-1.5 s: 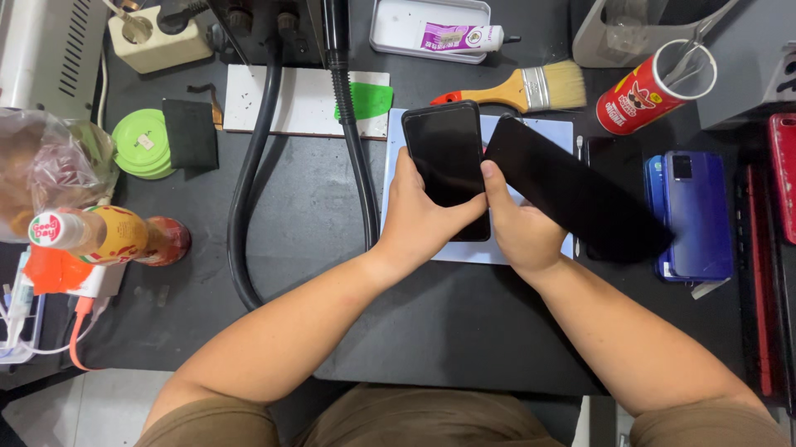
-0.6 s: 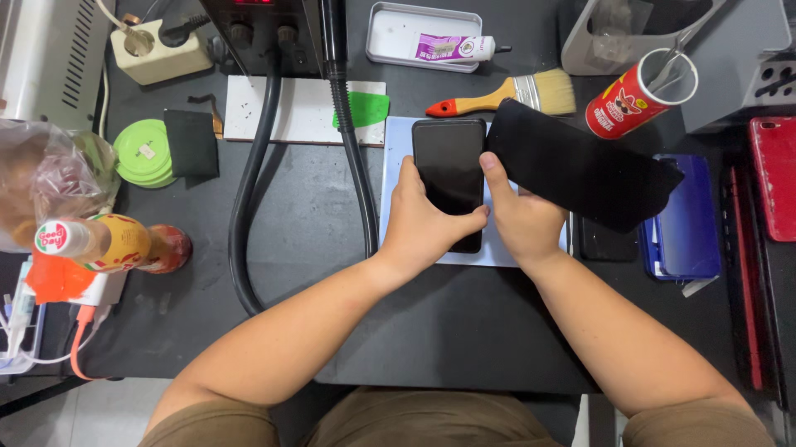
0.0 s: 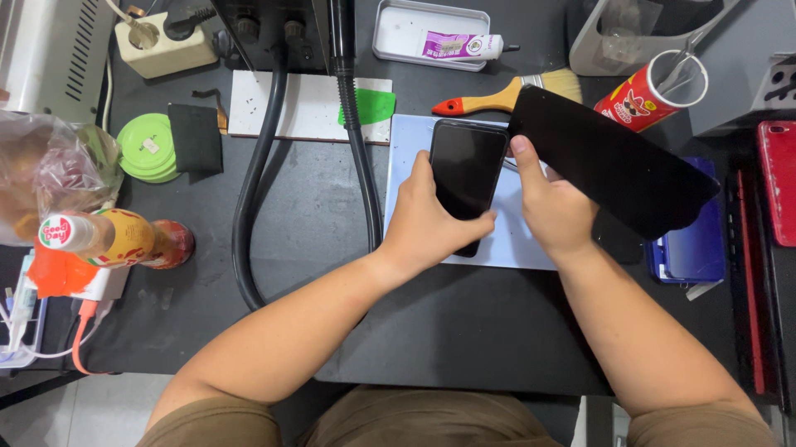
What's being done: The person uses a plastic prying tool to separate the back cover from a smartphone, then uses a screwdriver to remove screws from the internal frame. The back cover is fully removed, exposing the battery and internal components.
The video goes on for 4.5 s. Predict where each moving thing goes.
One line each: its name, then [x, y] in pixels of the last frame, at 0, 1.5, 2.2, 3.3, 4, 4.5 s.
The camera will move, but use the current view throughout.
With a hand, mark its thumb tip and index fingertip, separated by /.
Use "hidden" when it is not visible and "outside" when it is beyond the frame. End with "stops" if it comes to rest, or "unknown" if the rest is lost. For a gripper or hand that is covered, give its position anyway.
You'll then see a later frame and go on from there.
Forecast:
black smartphone: [464, 183] [476, 184] [480, 198] [483, 240] stops
black plastic sheet with gold lettering: [612, 161] [615, 204] [571, 178] [578, 214] [586, 217] [575, 214]
left hand: [493, 215]/[448, 169] [490, 217]/[454, 180] [485, 232]/[449, 190] [477, 277]/[455, 230] stops
right hand: [516, 145]/[524, 130] [524, 153]/[534, 145] [507, 154]/[517, 149] [517, 214]/[521, 206] [511, 213]/[518, 224] [510, 213]/[513, 207]

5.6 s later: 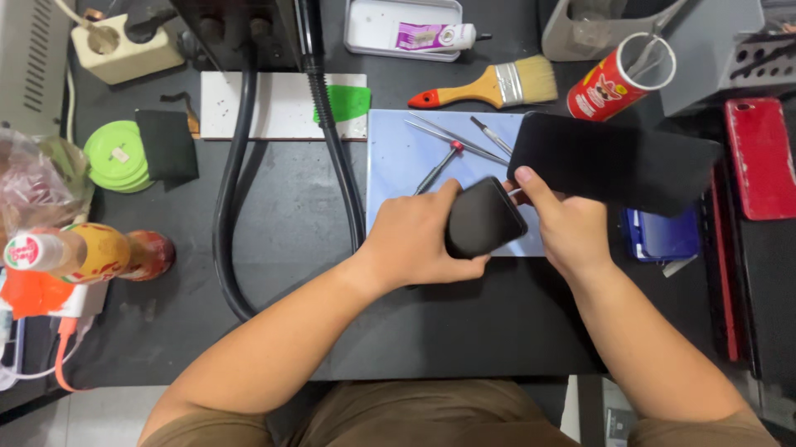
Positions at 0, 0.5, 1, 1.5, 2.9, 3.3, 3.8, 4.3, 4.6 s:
black smartphone: [479, 222] [475, 212] [480, 220] [469, 214] [461, 217] [459, 216] stops
black plastic sheet with gold lettering: [614, 163] [652, 201] [638, 205] [566, 198] [537, 184] [524, 179] [528, 165] [519, 160] [517, 159]
left hand: [482, 260]/[454, 199] [494, 246]/[464, 186] [486, 248]/[467, 193] [471, 252]/[449, 184] [465, 255]/[441, 197] [464, 253]/[438, 198] [462, 252]/[427, 195] [457, 253]/[424, 193] [456, 255]/[427, 189]
right hand: [524, 173]/[518, 168] [539, 196]/[553, 179] [528, 201]/[540, 180] [494, 185]/[499, 172] [481, 184]/[487, 181] [479, 182]/[483, 179] [473, 180]/[475, 176] stops

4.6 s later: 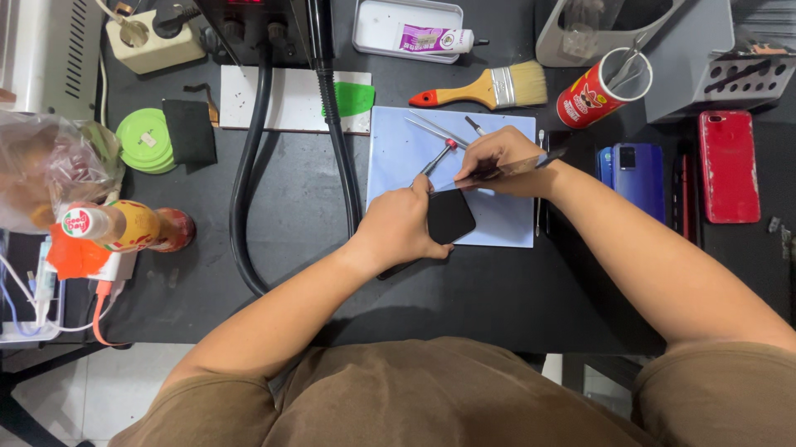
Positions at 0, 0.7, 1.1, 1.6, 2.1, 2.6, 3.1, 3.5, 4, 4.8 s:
black smartphone: [446, 219] [446, 222] [446, 223] [448, 229] [443, 219] [450, 188] [397, 163] [383, 169] [375, 178] [377, 178]
black plastic sheet with gold lettering: [504, 169] [499, 159] [492, 156] [484, 169] [507, 258] [516, 261] [514, 153] [485, 174] stops
left hand: [447, 252]/[424, 191] [446, 255]/[429, 172] [446, 255]/[430, 161] [446, 260]/[435, 163] [438, 236]/[456, 176] [440, 223]/[441, 145] [392, 145]/[366, 116] [382, 140]/[363, 125] [372, 156]/[374, 150] [379, 155]/[378, 149]
right hand: [466, 189]/[467, 180] [467, 189]/[462, 184] [461, 190]/[457, 187] [463, 192]/[451, 187] [476, 209]/[463, 183] [483, 207]/[484, 177] [436, 197]/[437, 182] [460, 199]/[451, 194] [436, 232]/[431, 194] [471, 198]/[468, 149]

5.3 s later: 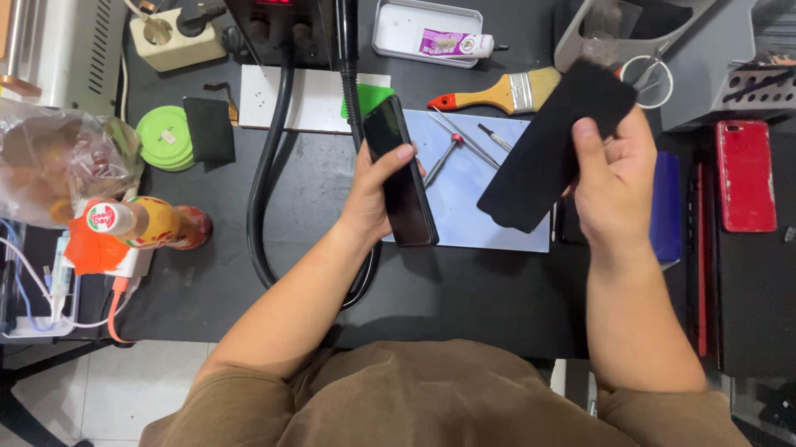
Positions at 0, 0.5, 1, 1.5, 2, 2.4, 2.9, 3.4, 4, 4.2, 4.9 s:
black smartphone: [400, 173] [419, 199] [428, 207] [396, 170] [391, 171] [388, 172] [394, 176] [393, 177] [402, 186] stops
black plastic sheet with gold lettering: [556, 145] [524, 131] [536, 189] [549, 181] [539, 211] [505, 245] [495, 265] [487, 246] [502, 247] [497, 261] [501, 277]
left hand: [410, 148]/[405, 139] [440, 185]/[432, 153] [450, 195]/[454, 160] [397, 141]/[388, 134] [400, 145]/[379, 136] [373, 137]/[367, 126] [386, 145]/[378, 134] [394, 149]/[382, 137] [395, 158]/[391, 150] [400, 159]/[396, 151] [389, 159]/[390, 149]
right hand: [580, 125]/[585, 95] [547, 131]/[554, 114] [479, 195]/[508, 129] [480, 193]/[481, 174] [465, 213]/[474, 194] [456, 213]/[466, 211] [456, 209]/[467, 213] [457, 210]/[468, 211] [455, 206]/[470, 209] [453, 209]/[468, 210] [455, 216]/[470, 217]

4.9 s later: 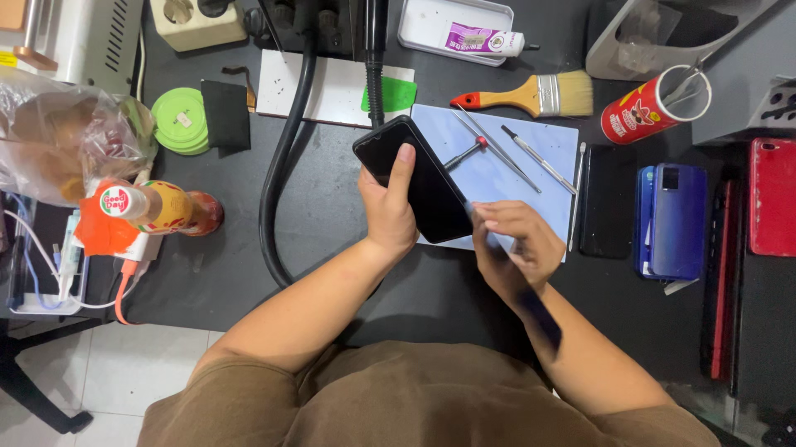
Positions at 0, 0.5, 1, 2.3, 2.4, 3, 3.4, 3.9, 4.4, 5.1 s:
black smartphone: [414, 180] [421, 189] [425, 195] [436, 192] [447, 182] [454, 178] [456, 180] [461, 183] [455, 175] [415, 150]
black plastic sheet with gold lettering: [519, 283] [489, 281] [493, 285] [509, 272] [533, 256] [549, 220] [538, 243] [539, 243] [586, 228] [559, 247]
left hand: [407, 150]/[409, 140] [422, 163]/[421, 155] [428, 171]/[427, 163] [440, 165]/[435, 152] [444, 155]/[428, 135] [492, 199]/[440, 143] [495, 212]/[439, 145] [499, 219]/[445, 152] [492, 203]/[444, 136] [453, 170]/[394, 109]
right hand: [473, 215]/[489, 217] [470, 232]/[482, 222] [482, 230]/[485, 218] [480, 210]/[494, 209] [488, 196]/[500, 200] [489, 191]/[501, 191] [490, 186]/[500, 191] [498, 184]/[512, 189] [514, 189]/[524, 177] [488, 208]/[498, 196]

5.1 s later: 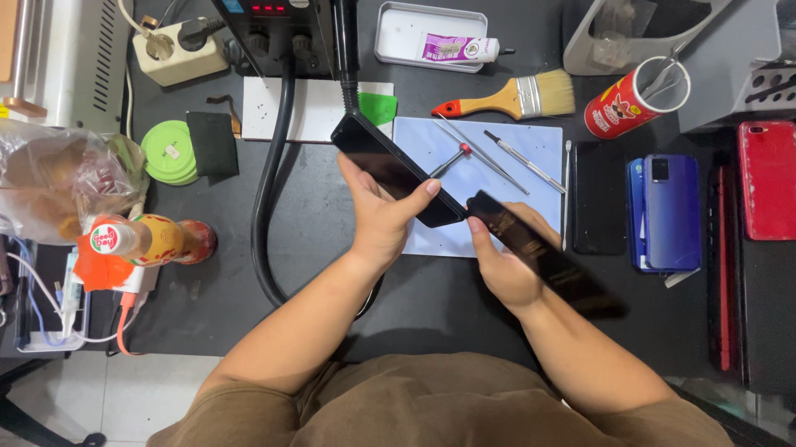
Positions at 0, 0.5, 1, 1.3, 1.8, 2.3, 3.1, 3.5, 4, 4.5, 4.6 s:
black smartphone: [396, 170] [405, 178] [420, 187] [449, 195] [458, 207] [456, 211] stops
black plastic sheet with gold lettering: [545, 255] [523, 270] [578, 233] [586, 221] [588, 208] [581, 205] [541, 194] [550, 170] [550, 132] [557, 164] [555, 147]
left hand: [434, 187]/[373, 133] [444, 201]/[379, 139] [452, 211]/[404, 145] [476, 238]/[426, 147] [486, 244]/[433, 155] [486, 246]/[437, 161] [480, 245]/[432, 169] [481, 249]/[428, 170] stops
right hand: [472, 221]/[480, 208] [471, 217]/[479, 213] [492, 217]/[504, 198] [507, 195]/[517, 180] [504, 187]/[519, 169] [497, 188]/[515, 168] [485, 170]/[493, 167] [490, 170]/[497, 172] [487, 167]/[491, 173] [481, 169]/[491, 180] [485, 173]/[510, 197]

